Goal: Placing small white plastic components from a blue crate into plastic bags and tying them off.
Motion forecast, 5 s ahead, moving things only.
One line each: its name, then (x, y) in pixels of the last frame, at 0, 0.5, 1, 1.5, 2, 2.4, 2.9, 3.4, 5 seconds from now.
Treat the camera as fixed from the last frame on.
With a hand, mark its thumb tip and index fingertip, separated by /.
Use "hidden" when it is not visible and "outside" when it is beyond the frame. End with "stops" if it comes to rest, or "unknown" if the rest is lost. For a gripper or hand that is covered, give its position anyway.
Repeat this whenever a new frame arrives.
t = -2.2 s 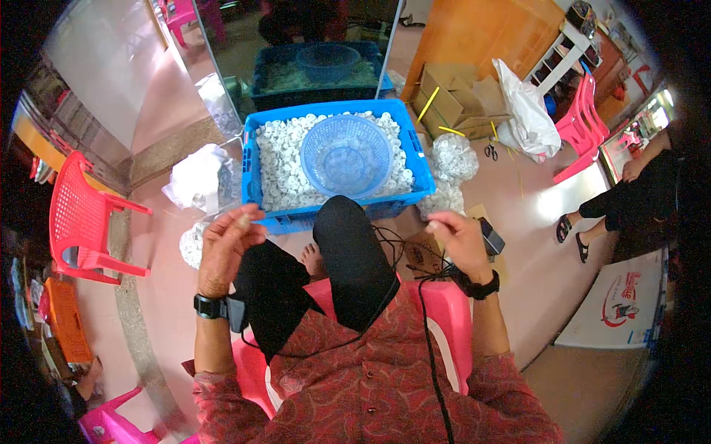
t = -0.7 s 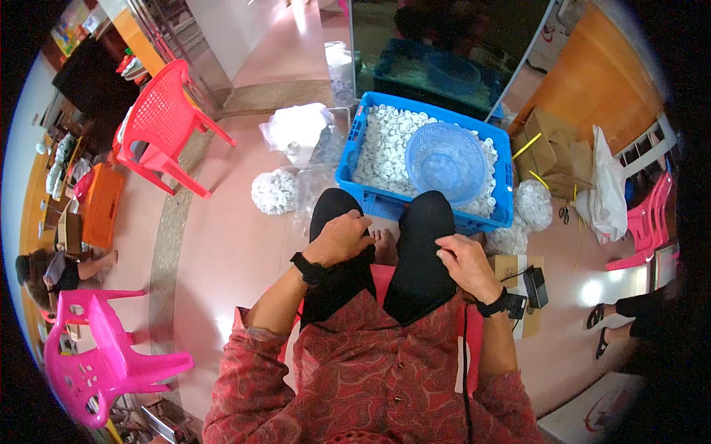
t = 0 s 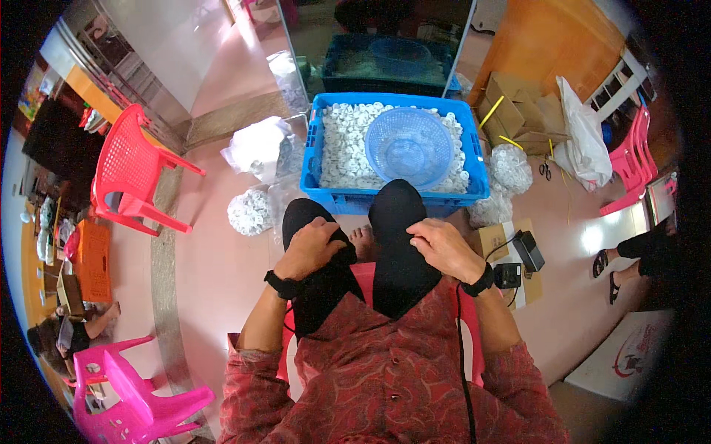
left hand: (340, 245)/(338, 229) (340, 245)/(336, 228) (338, 246)/(335, 228) (337, 244)/(334, 230) (339, 233)/(334, 221) (338, 232)/(337, 223) (341, 233)/(336, 225) (342, 235)/(337, 227) (343, 149)/(346, 145)
right hand: (415, 241)/(414, 232) (417, 240)/(416, 233) (416, 239)/(417, 232) (420, 236)/(418, 223) (418, 240)/(420, 234) (422, 243)/(426, 238) (423, 241)/(428, 237) (424, 240)/(430, 235) (450, 163)/(453, 159)

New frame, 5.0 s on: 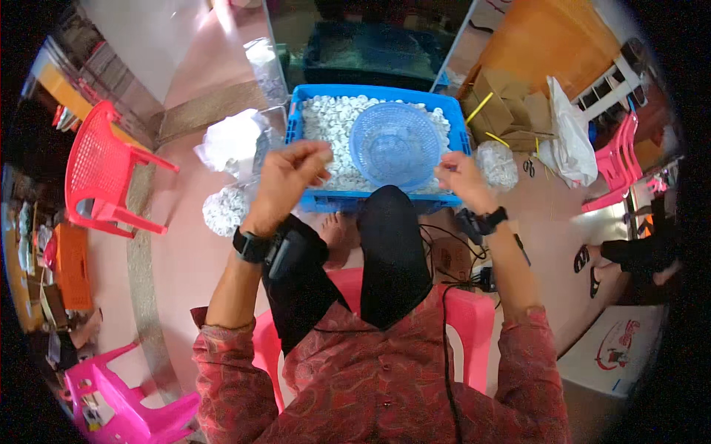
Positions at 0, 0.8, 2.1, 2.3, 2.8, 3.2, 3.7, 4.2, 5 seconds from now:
round blue plastic colander basket: (394, 145) (395, 151) (287, 115) (273, 120) (256, 124) (257, 124) (255, 123) (268, 121) (303, 124)
left hand: (329, 158)/(331, 151) (340, 153)/(333, 156) (282, 150)/(283, 148) (270, 149)/(271, 148) (257, 150)/(257, 149) (257, 149)/(260, 148) (258, 148)/(258, 148) (263, 146)/(264, 146) (280, 139)/(277, 140)
right hand: (439, 167)/(441, 161) (423, 182)/(425, 188) (421, 158)/(423, 151) (420, 138)/(423, 125) (365, 121)/(359, 101) (365, 128)/(358, 115) (356, 151)/(355, 141) (362, 170)/(356, 158) (401, 171)/(405, 153)

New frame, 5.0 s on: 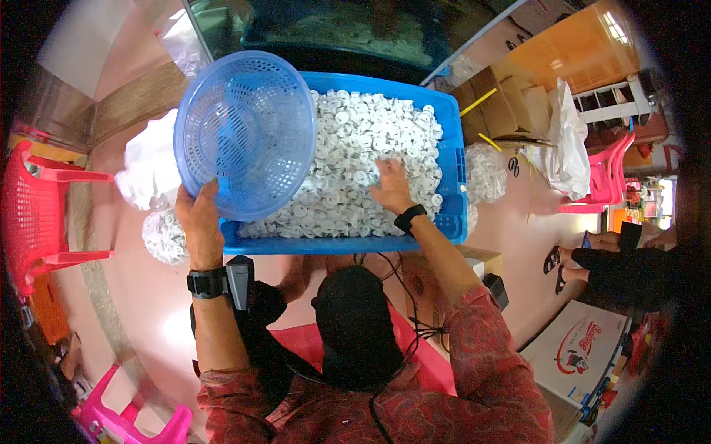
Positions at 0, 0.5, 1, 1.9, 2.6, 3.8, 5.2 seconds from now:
round blue plastic colander basket: (244, 134) (272, 156) stops
pair of small white plastic discs: hidden hidden hidden hidden hidden (378, 180) (355, 179)
left hand: (208, 181)/(206, 173) (229, 182)/(220, 170) stops
right hand: (375, 184)/(382, 160) (422, 192)/(426, 179) (426, 199)/(427, 190) (405, 198)/(404, 194) (387, 190)/(389, 172) (379, 187)/(376, 175) (357, 170)/(355, 169)

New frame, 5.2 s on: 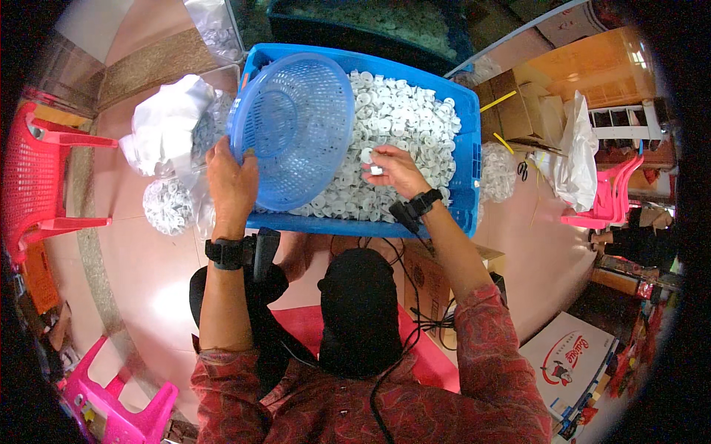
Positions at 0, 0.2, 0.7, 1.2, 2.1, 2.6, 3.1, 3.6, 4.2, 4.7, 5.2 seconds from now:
pair of small white plastic discs: (371, 162) (344, 156) (304, 146) stops
pair of small white plastic discs: hidden hidden hidden hidden hidden hidden (387, 167) (383, 168) (371, 170) (373, 174) (305, 169)
right hand: (373, 153)/(370, 152) (347, 148)/(340, 145) (379, 151)/(369, 145) (388, 180)/(389, 166) (373, 181)/(372, 166) (375, 185)/(374, 176) (387, 166)/(388, 162) (388, 159)/(384, 163) (370, 175)/(366, 169) (373, 168)/(372, 163) (326, 158)/(321, 159)

